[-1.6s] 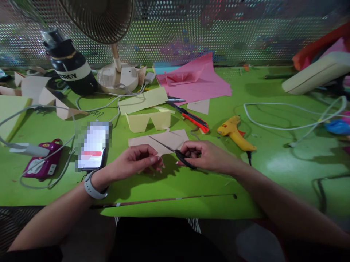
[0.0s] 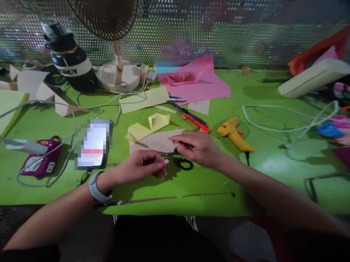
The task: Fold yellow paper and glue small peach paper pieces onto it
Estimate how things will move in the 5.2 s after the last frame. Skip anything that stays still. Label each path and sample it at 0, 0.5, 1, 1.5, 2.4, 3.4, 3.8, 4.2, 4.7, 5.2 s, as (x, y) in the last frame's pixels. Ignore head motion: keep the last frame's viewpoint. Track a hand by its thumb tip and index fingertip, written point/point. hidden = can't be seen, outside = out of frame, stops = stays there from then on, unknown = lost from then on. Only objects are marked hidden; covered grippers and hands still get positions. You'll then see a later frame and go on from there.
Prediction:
small peach paper strip: (165, 162) (159, 166) (164, 164) (164, 158) (165, 160) (168, 158) (166, 156) (167, 159) (167, 161) (165, 158)
left hand: (167, 166)/(166, 171) (167, 165)/(166, 171) (168, 165)/(166, 168) (163, 156)/(162, 154) (165, 156)/(162, 156) (162, 151)/(159, 152) (165, 153)/(161, 155) (168, 159)/(166, 164) (168, 163)/(170, 167) (169, 166)/(167, 167)
right hand: (175, 143)/(167, 141) (167, 164)/(170, 166) (174, 151)/(182, 161) (171, 168)/(162, 166) (170, 166)/(169, 166) (180, 150)/(176, 149) (174, 164)/(169, 164) (168, 160)/(169, 159) stops

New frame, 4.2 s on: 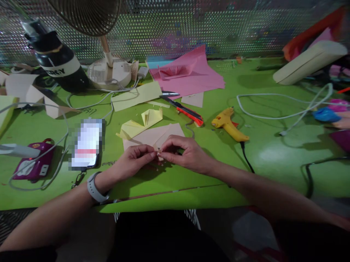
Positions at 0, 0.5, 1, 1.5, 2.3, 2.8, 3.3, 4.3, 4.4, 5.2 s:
yellow folded paper glasses: (142, 123) (142, 123) (142, 123) (134, 121) (137, 119) (152, 121) stops
small peach paper strip: (159, 155) (160, 156) (158, 154) (163, 168) (162, 166) (162, 162) (161, 161) (160, 154) (161, 154) (162, 157)
left hand: (160, 155)/(159, 160) (160, 159)/(164, 162) (161, 162)/(160, 163) (163, 177)/(165, 180) (165, 175)/(163, 177) (166, 170)/(160, 175) (165, 169)/(161, 173) (163, 163)/(161, 164) (164, 163)/(161, 164) (166, 166)/(163, 166)
right hand: (160, 155)/(162, 154) (159, 156)/(161, 152) (158, 153)/(161, 152) (122, 142)/(123, 140) (156, 126)/(155, 123) (173, 112)/(167, 104) (163, 134)/(158, 123) (162, 155)/(162, 153) (162, 156)/(163, 153) (160, 157)/(163, 155)

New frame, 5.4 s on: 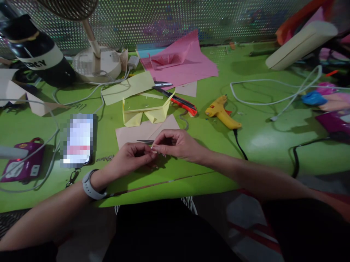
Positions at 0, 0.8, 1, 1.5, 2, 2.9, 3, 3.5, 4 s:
black-handled scissors: (159, 143) (159, 143) (159, 143) (159, 143) (159, 143) (159, 143) (159, 143) (164, 141) (166, 133)
small peach paper strip: (153, 148) (153, 147) (153, 147) (154, 152) (154, 152) (156, 158) (155, 158) (132, 126) (121, 121)
left hand: (159, 156)/(157, 160) (158, 155)/(156, 160) (158, 156)/(157, 160) (157, 159)/(157, 163) (157, 165)/(157, 169) (155, 160)/(154, 158) (155, 161)/(153, 163) (133, 126)/(133, 133) (121, 120)/(122, 128)
right hand: (153, 151)/(155, 148) (155, 151)/(154, 147) (154, 150)/(154, 148) (153, 151)/(156, 151) (154, 154)/(157, 154) (157, 160)/(157, 160) (157, 161)/(156, 161) (174, 147)/(174, 139) (173, 144)/(175, 139)

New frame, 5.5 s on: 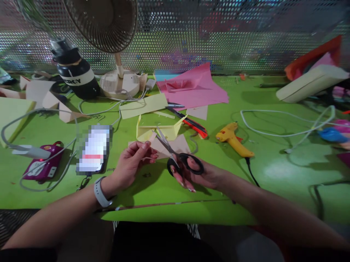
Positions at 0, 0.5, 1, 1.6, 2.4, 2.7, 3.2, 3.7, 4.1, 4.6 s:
black-handled scissors: (175, 156) (181, 155) (182, 155) (185, 138) (180, 143) (178, 145) (182, 141) (180, 141) (173, 152) (170, 152)
small peach paper strip: (151, 139) (152, 139) (153, 140) (167, 153) (168, 160) (167, 161) (149, 154) (148, 144) (149, 140) (151, 140)
left hand: (150, 145)/(149, 150) (150, 146)/(149, 150) (149, 145)/(148, 150) (161, 161)/(160, 164) (165, 163)/(166, 161) (167, 165)/(164, 169) (151, 156)/(146, 159) (148, 145)/(146, 147) (147, 141)/(144, 147) (150, 142)/(146, 148)
right hand: (190, 161)/(174, 171) (193, 155)/(182, 170) (192, 155)/(183, 169) (175, 157)/(181, 142) (173, 161)/(180, 147) (171, 162)/(178, 149) (176, 156)/(182, 146) (178, 151)/(181, 148) (170, 162)/(177, 164) (167, 167)/(176, 165)

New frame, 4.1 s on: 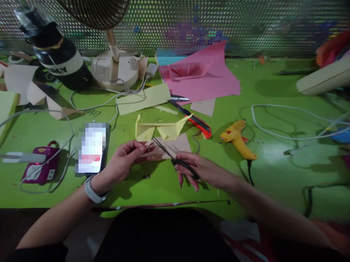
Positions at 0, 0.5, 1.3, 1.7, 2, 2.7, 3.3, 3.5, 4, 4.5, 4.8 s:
black-handled scissors: (174, 160) (171, 162) (170, 165) (170, 165) (169, 164) (175, 155) (172, 157) stops
peach-orange folded paper glasses: hidden hidden hidden hidden (128, 120) (128, 120) (125, 119) (122, 108) (137, 100) stops
left hand: (147, 148)/(144, 152) (149, 148)/(146, 153) (149, 151)/(146, 155) (148, 151)/(146, 155) (148, 151)/(146, 155) (148, 152)/(146, 155) (151, 155)/(150, 157) stops
right hand: (171, 170)/(177, 169) (168, 176)/(176, 171) (167, 181)/(176, 173) (167, 181)/(176, 173) (167, 180)/(177, 173) (181, 163)/(184, 158) (138, 106)/(125, 103) (135, 102)/(131, 104) (152, 100)/(146, 97) (152, 101)/(145, 97) (152, 103)/(145, 100)

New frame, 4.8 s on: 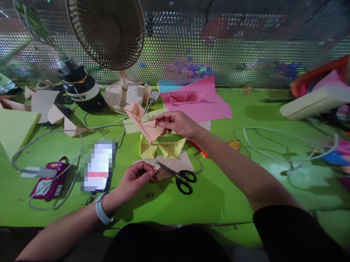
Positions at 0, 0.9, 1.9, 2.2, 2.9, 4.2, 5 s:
small peach paper strip: (156, 168) (157, 169) (157, 170) (156, 169) (152, 160) (142, 157) (142, 157)
peach-orange folded paper glasses: (145, 123) (157, 123) (155, 120) (153, 122) (151, 130) (151, 139) (151, 140)
left hand: (156, 172)/(154, 175) (156, 172)/(155, 176) (158, 174)/(155, 178) (155, 172)/(154, 175) (149, 164)/(149, 168) (142, 158)/(141, 158) (143, 161)/(142, 159)
right hand: (158, 125)/(152, 122) (154, 130)/(155, 126) (151, 128)/(152, 124) (151, 129)/(152, 128) (151, 135)/(152, 129) (153, 154)/(147, 145) (152, 156)/(147, 146)

